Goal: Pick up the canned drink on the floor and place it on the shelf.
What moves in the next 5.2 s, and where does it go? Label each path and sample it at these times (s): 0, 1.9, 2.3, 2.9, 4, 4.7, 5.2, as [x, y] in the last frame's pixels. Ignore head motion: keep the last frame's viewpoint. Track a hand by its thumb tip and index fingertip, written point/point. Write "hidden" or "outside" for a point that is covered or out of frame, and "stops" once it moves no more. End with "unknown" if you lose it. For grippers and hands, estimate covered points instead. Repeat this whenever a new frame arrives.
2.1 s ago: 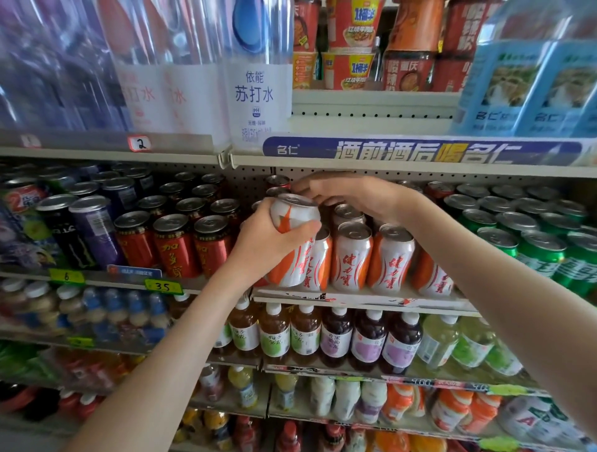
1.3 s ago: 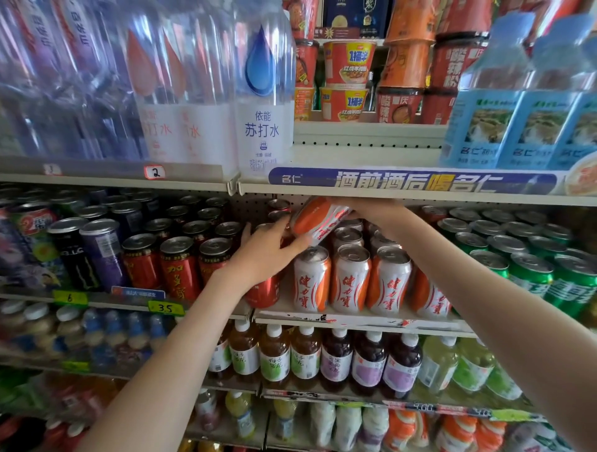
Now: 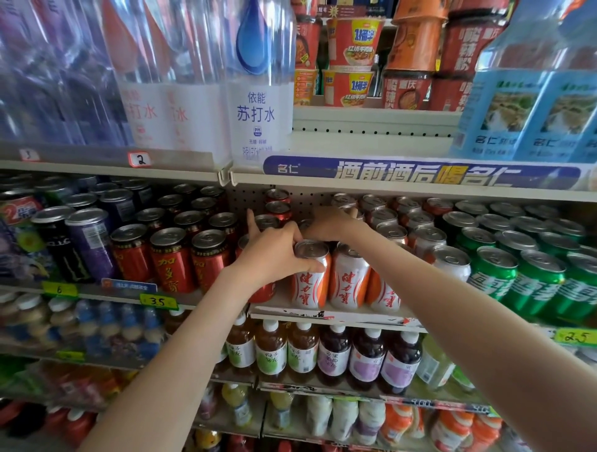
white and orange drink can: hidden hidden outside [233, 439] [341, 241] hidden hidden
left hand: [325, 258]/[302, 242] outside outside outside/[243, 410] [295, 247]/[301, 236] [316, 239]/[312, 225] [314, 246]/[313, 225]

